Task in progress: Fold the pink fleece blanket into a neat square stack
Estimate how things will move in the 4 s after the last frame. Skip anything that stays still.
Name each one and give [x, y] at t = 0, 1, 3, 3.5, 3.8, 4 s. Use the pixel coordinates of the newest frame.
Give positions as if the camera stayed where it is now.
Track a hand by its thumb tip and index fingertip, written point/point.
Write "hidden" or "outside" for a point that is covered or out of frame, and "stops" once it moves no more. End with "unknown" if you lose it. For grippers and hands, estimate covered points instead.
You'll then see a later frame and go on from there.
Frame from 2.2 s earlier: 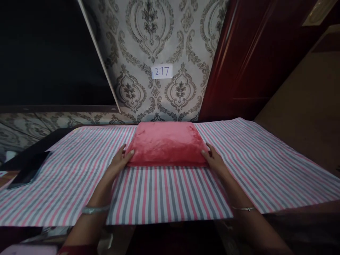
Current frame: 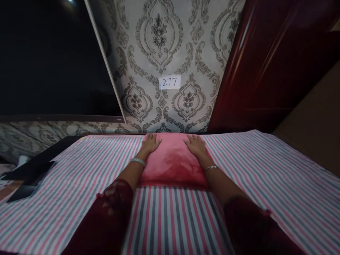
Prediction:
pink fleece blanket: [173, 159] [173, 159] [176, 192] stops
left hand: [160, 139]/[156, 134] [161, 180]/[161, 163] [150, 146]/[145, 150] [141, 148]/[142, 152] [139, 149]/[141, 156] [137, 165]/[136, 163]
right hand: [185, 139]/[187, 136] [190, 179]/[188, 163] unknown

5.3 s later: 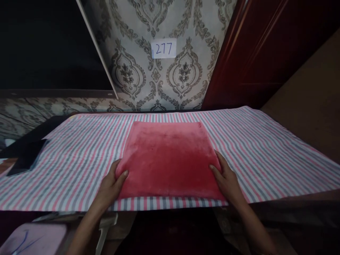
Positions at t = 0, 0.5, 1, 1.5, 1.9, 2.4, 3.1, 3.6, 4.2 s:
left hand: [127, 170]/[123, 161] [156, 129]/[152, 118] [158, 126]/[152, 130] [157, 125]/[152, 129] [144, 125]/[140, 130] [140, 122]/[138, 125] [174, 150]/[169, 136] [165, 135]/[169, 127] [169, 133]/[171, 126]
right hand: [210, 165]/[213, 152] [185, 122]/[187, 115] [181, 126]/[182, 131] [181, 125]/[182, 130] [184, 124]/[185, 129] [185, 124]/[185, 127] [174, 136]/[172, 127] [173, 144]/[169, 134] [165, 173]/[155, 159]

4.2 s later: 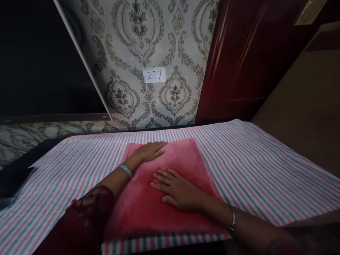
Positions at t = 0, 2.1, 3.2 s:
pink fleece blanket: [165, 184] [162, 177] [164, 165]
right hand: [161, 201]/[150, 184] [193, 137]/[194, 136] [171, 147]/[172, 135]

